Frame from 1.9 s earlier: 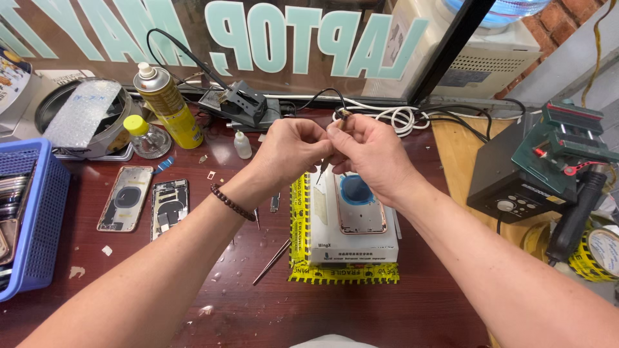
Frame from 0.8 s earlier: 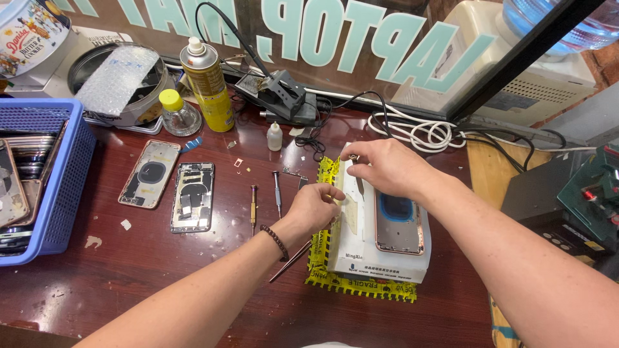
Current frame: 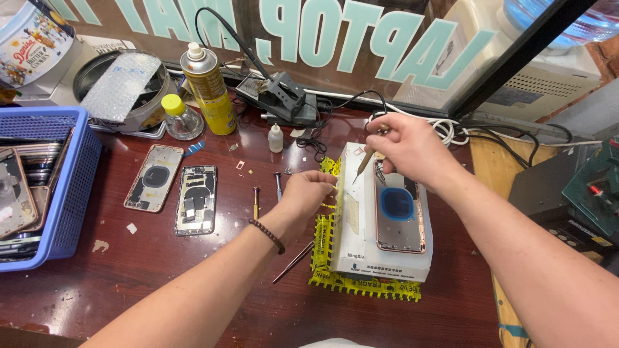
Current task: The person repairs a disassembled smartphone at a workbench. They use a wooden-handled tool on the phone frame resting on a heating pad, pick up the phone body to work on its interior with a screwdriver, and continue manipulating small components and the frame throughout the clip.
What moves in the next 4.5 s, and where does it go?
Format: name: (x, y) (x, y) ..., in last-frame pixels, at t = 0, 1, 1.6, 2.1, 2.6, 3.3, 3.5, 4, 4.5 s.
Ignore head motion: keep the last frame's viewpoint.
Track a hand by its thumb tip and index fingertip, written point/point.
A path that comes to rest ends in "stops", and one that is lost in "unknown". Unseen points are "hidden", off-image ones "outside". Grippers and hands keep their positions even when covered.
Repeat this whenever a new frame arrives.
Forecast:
gold precision screwdriver: (368, 155) (435, 142) (408, 154) (397, 138) (393, 142) (388, 150) (386, 150) (420, 160) (405, 171)
left hand: (332, 187)/(336, 185) (376, 122)/(392, 133) (373, 120)/(381, 123) (369, 113)/(379, 113) (369, 116)/(380, 114) (365, 127)/(377, 124) (365, 128)/(377, 126) (356, 136)/(356, 131) (375, 150)/(375, 145)
right hand: (370, 144)/(367, 134) (459, 129)/(456, 139) (401, 163)/(403, 147) (405, 141)/(397, 127) (401, 146)/(393, 129) (396, 153)/(389, 140) (393, 153)/(388, 142) (420, 163)/(415, 157) (402, 176)/(399, 172)

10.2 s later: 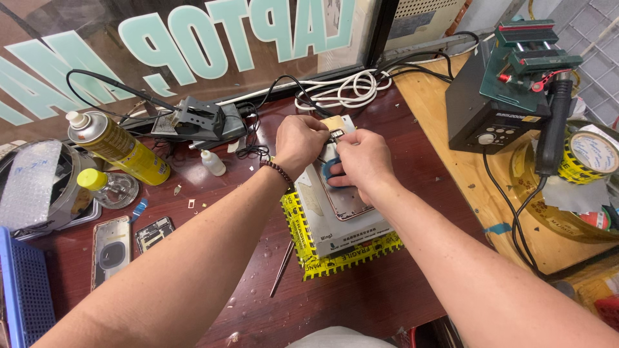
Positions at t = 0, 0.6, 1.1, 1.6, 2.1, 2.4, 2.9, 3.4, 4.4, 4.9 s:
right hand: (340, 145)/(336, 145) (339, 145)/(335, 145) (339, 145)/(334, 144) (339, 145)/(335, 142) (339, 145)/(335, 142) (338, 144)/(333, 142) (338, 146)/(334, 146) (339, 142)/(342, 138) (334, 136)/(340, 126) (337, 141)/(343, 135)

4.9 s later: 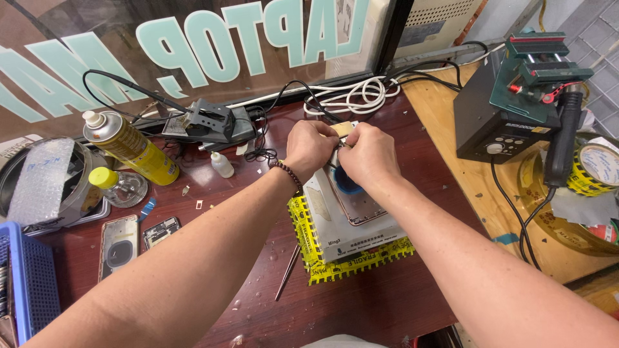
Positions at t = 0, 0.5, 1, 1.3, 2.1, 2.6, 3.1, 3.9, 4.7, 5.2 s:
gold precision screwdriver: (346, 146) (344, 145) (342, 144) (343, 143) (384, 142) (387, 150) (364, 145) (368, 152) (371, 154) (377, 155)
left hand: (336, 140)/(333, 137) (334, 142)/(333, 137) (334, 141)/(333, 136) (334, 141)/(333, 137) (327, 139)/(325, 133) (302, 145)/(300, 135) (293, 171)/(290, 173) (318, 195)/(310, 198) (324, 196)/(312, 197) (328, 196)/(309, 206)
right hand: (345, 146)/(350, 140) (347, 141)/(346, 146) (346, 141)/(345, 150) (342, 144)/(345, 149) (376, 139)/(376, 148) (379, 151)/(379, 155) (361, 150)/(359, 152) (354, 159)/(355, 158) (358, 161)/(358, 159) (363, 161)/(363, 158)

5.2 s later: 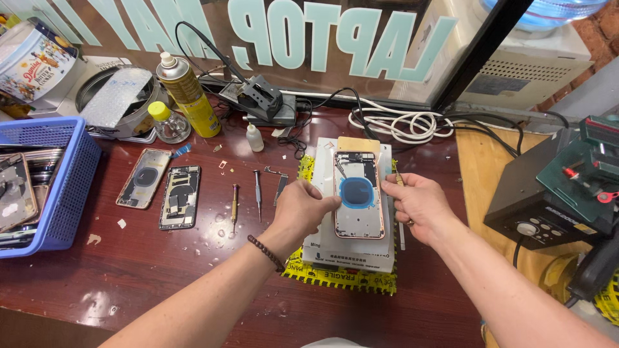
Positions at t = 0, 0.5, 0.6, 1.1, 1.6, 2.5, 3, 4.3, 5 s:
gold precision screwdriver: (400, 184) (425, 192) (427, 190) (435, 191) (429, 193) (428, 197) (434, 187) hidden hidden
left hand: (337, 201)/(316, 203) (312, 186)/(310, 186) (324, 200)/(321, 205) (355, 224)/(350, 229) (361, 214)/(351, 220) (357, 216)/(351, 224) (319, 190)/(319, 194) (356, 211)/(346, 220) (353, 213)/(346, 220)
right hand: (385, 184)/(386, 182) (408, 186)/(410, 182) (410, 186)/(413, 183) (419, 186)/(421, 185) (412, 189)/(414, 188) (410, 189)/(412, 187) (434, 167)/(440, 155) (411, 183)/(410, 185) (407, 183)/(406, 186)

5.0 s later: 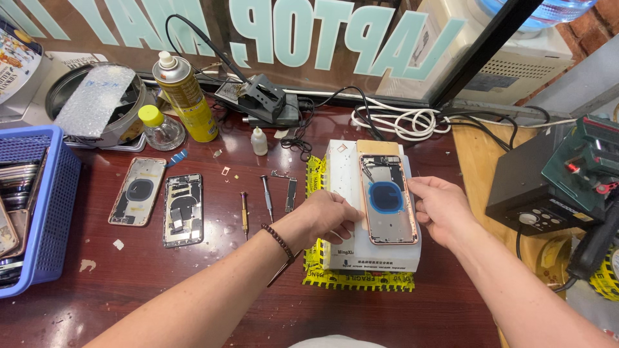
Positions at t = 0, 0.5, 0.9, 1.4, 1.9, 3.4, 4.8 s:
gold precision screwdriver: hidden (446, 181) (458, 110) (361, 119) (351, 138) (410, 131) (430, 125)
left hand: (362, 215)/(355, 222) (357, 218)/(346, 221) (342, 205)/(343, 211) (334, 186)/(335, 188) (332, 186)/(334, 189) (362, 145)/(371, 147) (369, 154)/(381, 157)
right hand: (410, 181)/(408, 184) (447, 163)/(437, 161) (443, 113)/(431, 114) (356, 123)/(358, 92) (346, 141)/(344, 119) (418, 117)/(435, 104) (420, 126)/(462, 90)

